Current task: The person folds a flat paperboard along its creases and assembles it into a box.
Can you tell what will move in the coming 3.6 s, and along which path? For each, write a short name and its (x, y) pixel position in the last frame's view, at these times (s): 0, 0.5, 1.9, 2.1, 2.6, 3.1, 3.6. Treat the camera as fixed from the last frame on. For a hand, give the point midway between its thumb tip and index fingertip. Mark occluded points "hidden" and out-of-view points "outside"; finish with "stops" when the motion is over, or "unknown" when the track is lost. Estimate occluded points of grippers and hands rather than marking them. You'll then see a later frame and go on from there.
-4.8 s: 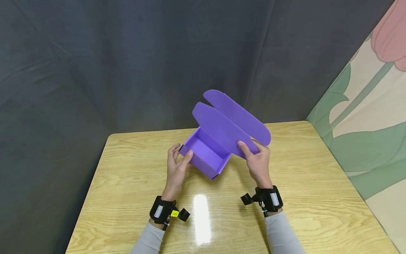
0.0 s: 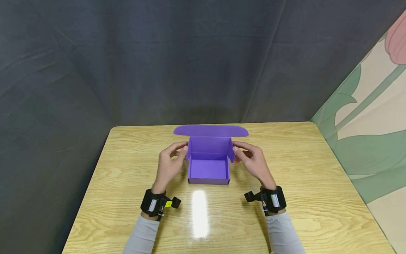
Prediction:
left hand: (192, 146) (194, 146) (195, 151) (195, 151) (196, 152) stops
right hand: (237, 146) (235, 147) (235, 151) (235, 151) (235, 152) stops

